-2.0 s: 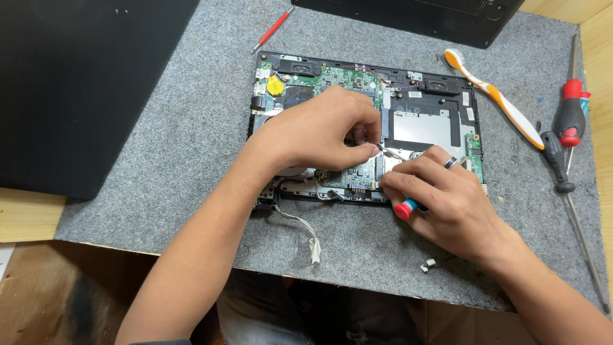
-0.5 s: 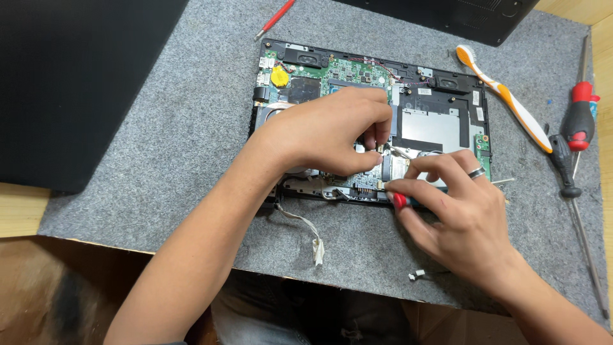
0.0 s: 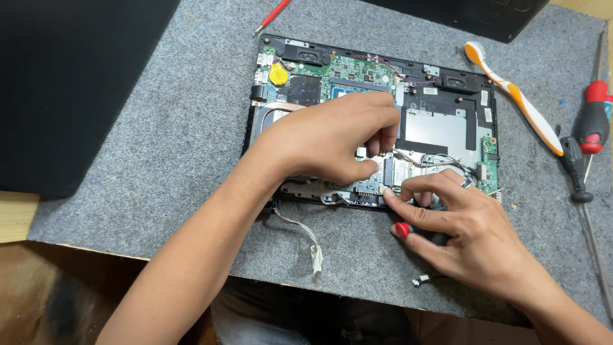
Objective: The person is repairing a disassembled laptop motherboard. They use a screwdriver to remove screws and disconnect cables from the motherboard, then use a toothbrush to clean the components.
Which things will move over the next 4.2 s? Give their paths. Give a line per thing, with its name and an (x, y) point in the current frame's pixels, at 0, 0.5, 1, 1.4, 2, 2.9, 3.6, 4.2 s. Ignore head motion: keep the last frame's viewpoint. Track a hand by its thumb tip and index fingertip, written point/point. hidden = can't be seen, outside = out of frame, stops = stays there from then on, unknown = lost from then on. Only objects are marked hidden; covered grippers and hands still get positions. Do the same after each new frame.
small blue screwdriver with red cap: (418, 231) (419, 198) (408, 201) (404, 200) (404, 194) (502, 170) (453, 190) (453, 191)
left hand: (368, 163)/(379, 152) (372, 163)/(381, 152) (374, 164)/(380, 153) (375, 164)/(380, 154) (370, 168)/(382, 154) (372, 166)/(383, 152) (372, 183)/(383, 158) (373, 185)/(387, 157)
right hand: (396, 227)/(383, 201) (408, 199)/(397, 188) (400, 199)/(390, 187) (401, 197)/(392, 187) (396, 187)/(392, 184) (488, 175)/(485, 141) (488, 193)/(463, 186) (467, 200)/(456, 185)

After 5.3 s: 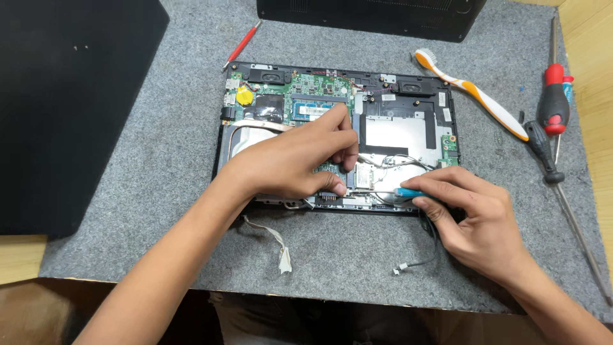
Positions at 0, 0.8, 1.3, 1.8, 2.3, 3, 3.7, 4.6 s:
small blue screwdriver with red cap: (404, 193) (404, 185) (439, 160) (425, 222) (474, 228) (382, 186) (379, 195) (380, 198)
thin black cable with white connectors: (433, 233) (355, 266) (366, 263) (380, 262) (458, 274) (419, 256) (413, 251) (419, 251)
left hand: (341, 192)/(344, 169) (339, 218)/(357, 193) (347, 237)/(343, 228) (404, 191)/(388, 187) (401, 226)/(386, 228) (350, 198)/(350, 183) (339, 201)/(349, 197) (334, 204)/(336, 206)
right hand: (417, 198)/(406, 185) (417, 190)/(406, 180) (453, 167)/(442, 158) (395, 237)/(392, 208) (438, 225)/(431, 238) (377, 191)/(367, 182) (376, 197)/(364, 189) (375, 200)/(366, 190)

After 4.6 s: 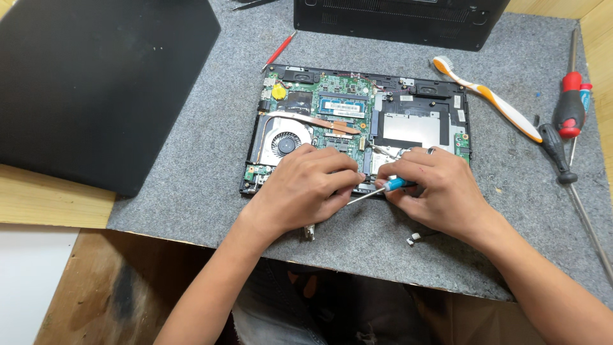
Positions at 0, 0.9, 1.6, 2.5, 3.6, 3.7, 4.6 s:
small blue screwdriver with red cap: (393, 185) (394, 182) (396, 181) (393, 179) (400, 172) stops
left hand: (350, 185)/(351, 188) (351, 184)/(365, 174) (351, 186)/(362, 176) (350, 185)/(363, 174) (358, 182)/(357, 174) stops

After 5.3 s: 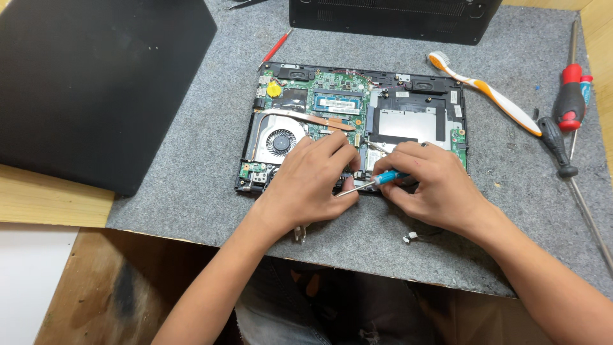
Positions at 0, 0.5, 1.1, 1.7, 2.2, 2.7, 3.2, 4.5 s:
small blue screwdriver with red cap: (383, 178) (382, 176) (383, 173) (409, 166) (411, 170) (409, 175) (407, 178) (405, 180)
thin black cable with white connectors: (431, 234) (430, 234) (430, 232) (441, 225) (443, 225) (442, 228) (438, 230) (418, 221)
left hand: (350, 182)/(352, 170) (350, 182)/(357, 171) (352, 183)/(357, 177) (354, 179)/(357, 174) (354, 180)/(358, 173) (354, 180)/(357, 170) (349, 182)/(352, 172) (337, 165)/(353, 165)
right hand: (384, 181)/(377, 174) (382, 179)/(376, 172) (376, 180)/(372, 164) (406, 171)/(408, 161) (410, 175)/(412, 165) (409, 181)/(406, 173) (408, 185)/(403, 174) (405, 187)/(400, 178)

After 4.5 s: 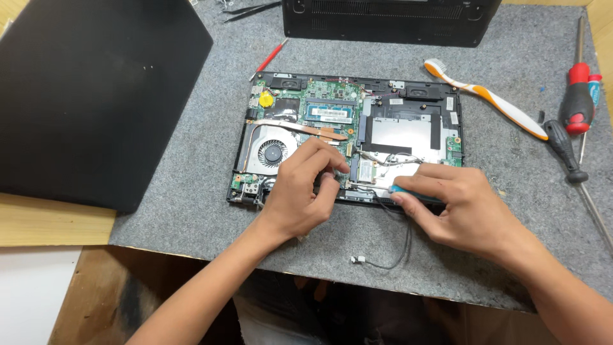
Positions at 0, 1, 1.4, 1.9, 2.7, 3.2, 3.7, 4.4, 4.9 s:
small blue screwdriver with red cap: (397, 190) (402, 191) (403, 191) (426, 174) (462, 134) (449, 126) stops
thin black cable with white connectors: (408, 233) (407, 231) (408, 232) (409, 230) (345, 174) (325, 170) (286, 142) (273, 138) (274, 131)
left hand: (327, 175)/(343, 175) (338, 186)/(348, 180) (337, 185)/(346, 180) (352, 197)/(351, 181) (279, 147)/(277, 137) (325, 180)/(335, 172) (336, 185)/(338, 182) (337, 182)/(330, 187) (339, 181)/(338, 182)
right hand: (397, 197)/(393, 187) (401, 199)/(395, 189) (402, 200)/(396, 188) (423, 181)/(425, 175) (459, 139)/(464, 131) (448, 130)/(452, 126) (448, 129)/(450, 127) (444, 128)/(447, 127) (442, 129)/(447, 125)

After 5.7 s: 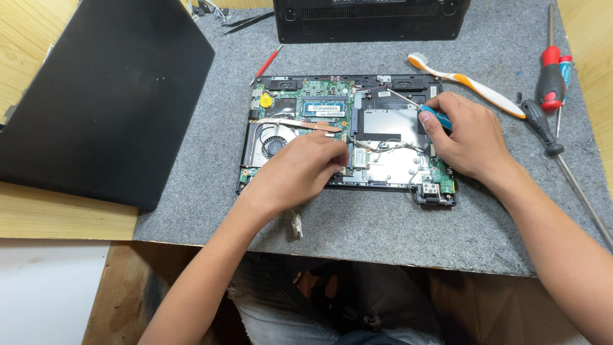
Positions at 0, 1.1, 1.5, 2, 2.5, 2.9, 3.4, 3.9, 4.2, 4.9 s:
small blue screwdriver with red cap: (428, 110) (430, 110) (451, 97) (452, 89) stops
thin black cable with white connectors: (278, 129) (317, 148) (298, 150) (438, 135) (397, 83) (408, 81) (400, 125) (384, 141) (447, 145) (438, 143)
left hand: (336, 166)/(337, 169) (333, 147)/(337, 140) (273, 96)/(281, 93) (414, 91)/(420, 88) (341, 61)/(344, 65) (364, 93)/(363, 93) (389, 126)/(388, 131) (374, 147)/(373, 149) (338, 160)/(337, 154) (342, 162)/(338, 153)
right hand: (426, 116)/(430, 112) (426, 115)/(430, 110) (453, 101)/(459, 91) (427, 141)/(411, 136) (462, 101)/(448, 108) (457, 96)/(464, 66) (395, 132)/(392, 111) (387, 151)/(381, 148) (364, 167)/(358, 164) (352, 169)/(351, 168)

